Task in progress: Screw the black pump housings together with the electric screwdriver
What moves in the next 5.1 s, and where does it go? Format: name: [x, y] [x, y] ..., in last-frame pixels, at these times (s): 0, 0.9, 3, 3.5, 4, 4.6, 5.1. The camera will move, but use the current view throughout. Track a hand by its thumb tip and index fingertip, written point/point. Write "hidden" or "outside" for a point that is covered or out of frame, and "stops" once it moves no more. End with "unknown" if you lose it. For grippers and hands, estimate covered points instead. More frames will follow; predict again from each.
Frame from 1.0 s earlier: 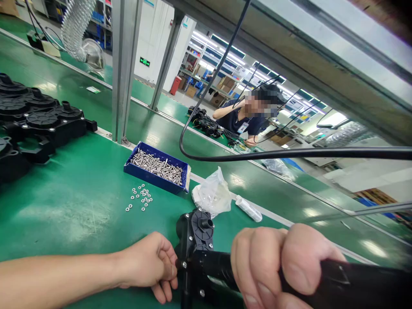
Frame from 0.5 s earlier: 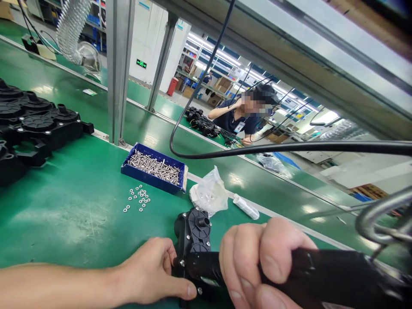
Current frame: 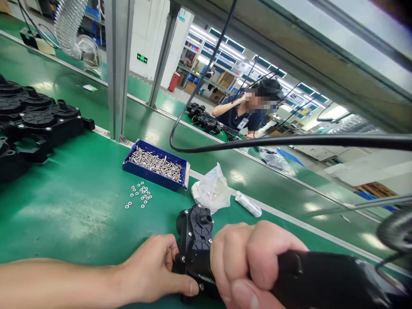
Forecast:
black electric screwdriver: [290, 276] [291, 277] [216, 171] stops
black pump housing: [195, 247] [194, 247] hidden [191, 249] [190, 241] [187, 228] [186, 221]
small label sticker: hidden hidden hidden hidden [255, 201] [265, 197] [218, 238]
right hand: [238, 282]/[262, 290] [247, 302]/[267, 292] [257, 200]/[259, 195] [250, 196]/[250, 196] [251, 198]/[250, 196] [269, 198]/[262, 200] [222, 227]/[221, 241]

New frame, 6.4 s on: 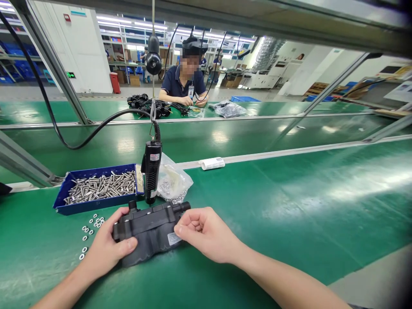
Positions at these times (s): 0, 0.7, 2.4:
black pump housing: [149, 232] [150, 231] outside
right hand: [173, 231]/[181, 239] [177, 229]/[196, 235] outside

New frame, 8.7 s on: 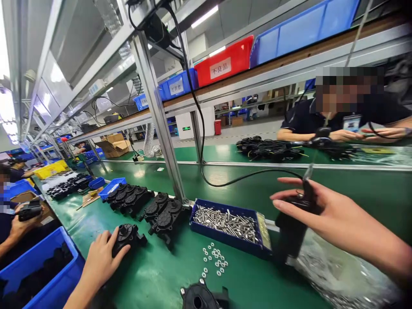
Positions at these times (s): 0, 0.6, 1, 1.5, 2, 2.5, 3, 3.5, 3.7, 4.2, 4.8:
black electric screwdriver: hidden [282, 233] [343, 240] hidden [306, 280] [273, 251] [298, 261] [287, 257] [287, 256] [277, 257] [281, 253]
black pump housing: [203, 300] outside outside outside outside outside outside outside outside outside outside
black pump housing: [126, 238] [136, 249] stops
left hand: [125, 242]/[117, 227] outside/[216, 295] outside [225, 252]/[229, 259] [229, 264]/[229, 271] [252, 300]/outside outside outside outside outside outside

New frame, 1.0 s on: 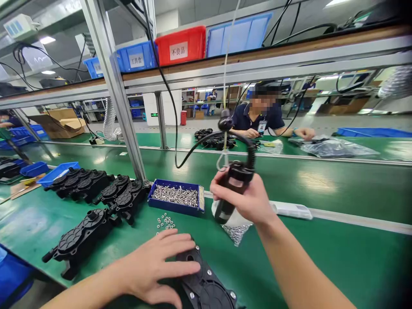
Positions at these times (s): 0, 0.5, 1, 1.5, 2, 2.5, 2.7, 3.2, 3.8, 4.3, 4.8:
black electric screwdriver: [232, 191] [274, 208] [206, 214] [197, 205] [205, 205] [201, 204] [201, 203] [196, 206] [199, 203] [194, 205] [221, 195]
black pump housing: [205, 283] [220, 274] [220, 274] [220, 274] [219, 270] [220, 269] [221, 270] [221, 271] [219, 269] [219, 272] [217, 260]
left hand: outside/[201, 272] [173, 217]/[175, 222] [176, 226]/[176, 231] [188, 245]/[187, 254] [193, 249]/[188, 258] [206, 259]/[192, 254] [208, 256]/[189, 254] [207, 257]/[191, 254] [210, 260]/[192, 254] [209, 261]/[193, 253] [169, 217]/[166, 222]
right hand: [209, 188]/[216, 184] [261, 190]/[277, 187] [184, 212]/[195, 204] [178, 205]/[184, 201] [190, 202]/[198, 196] [186, 201]/[193, 194] [186, 202]/[194, 195] [180, 205]/[186, 200] [182, 203]/[191, 204] [176, 208]/[180, 201] [201, 186]/[212, 185]

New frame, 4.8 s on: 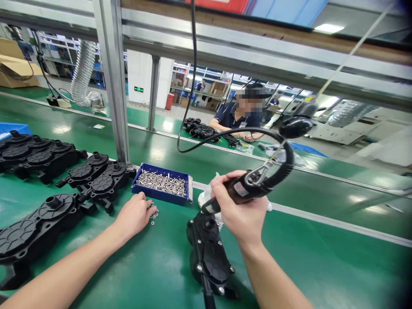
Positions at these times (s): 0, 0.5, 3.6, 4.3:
black electric screwdriver: [235, 191] [240, 189] hidden [265, 251]
black pump housing: [209, 253] [209, 253] [190, 281] [214, 275]
left hand: [154, 206]/[150, 210] [163, 209]/[159, 210] [162, 277]/[161, 278] [207, 273]/[185, 264]
right hand: [211, 178]/[223, 178] [213, 188]/[223, 183] unknown

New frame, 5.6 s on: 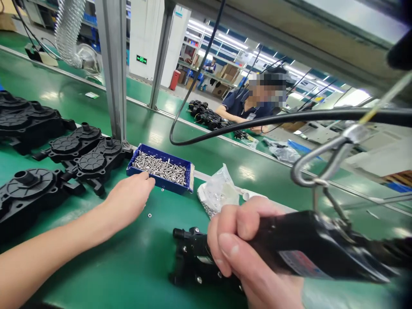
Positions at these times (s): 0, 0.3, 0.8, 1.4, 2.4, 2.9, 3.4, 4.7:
black electric screwdriver: [283, 245] [277, 253] [272, 248] [264, 198] [273, 193] [326, 206] [293, 205] [268, 201]
black pump housing: [201, 262] [201, 262] [201, 262] [201, 262] [223, 258] [221, 255] [223, 262] [219, 267]
left hand: [144, 197]/[149, 199] [140, 211]/[144, 215] [145, 215]/[144, 226] [154, 212]/[158, 216] [184, 221]/[181, 225] [188, 219]/[188, 228] [215, 237]/[191, 228] [211, 240]/[190, 229]
right hand: [223, 226]/[245, 238] [220, 234]/[244, 250] [210, 250]/[233, 243] [226, 191]/[243, 187] [237, 186]/[252, 182] [282, 187]/[302, 187] [259, 192]/[276, 188] [231, 192]/[247, 193]

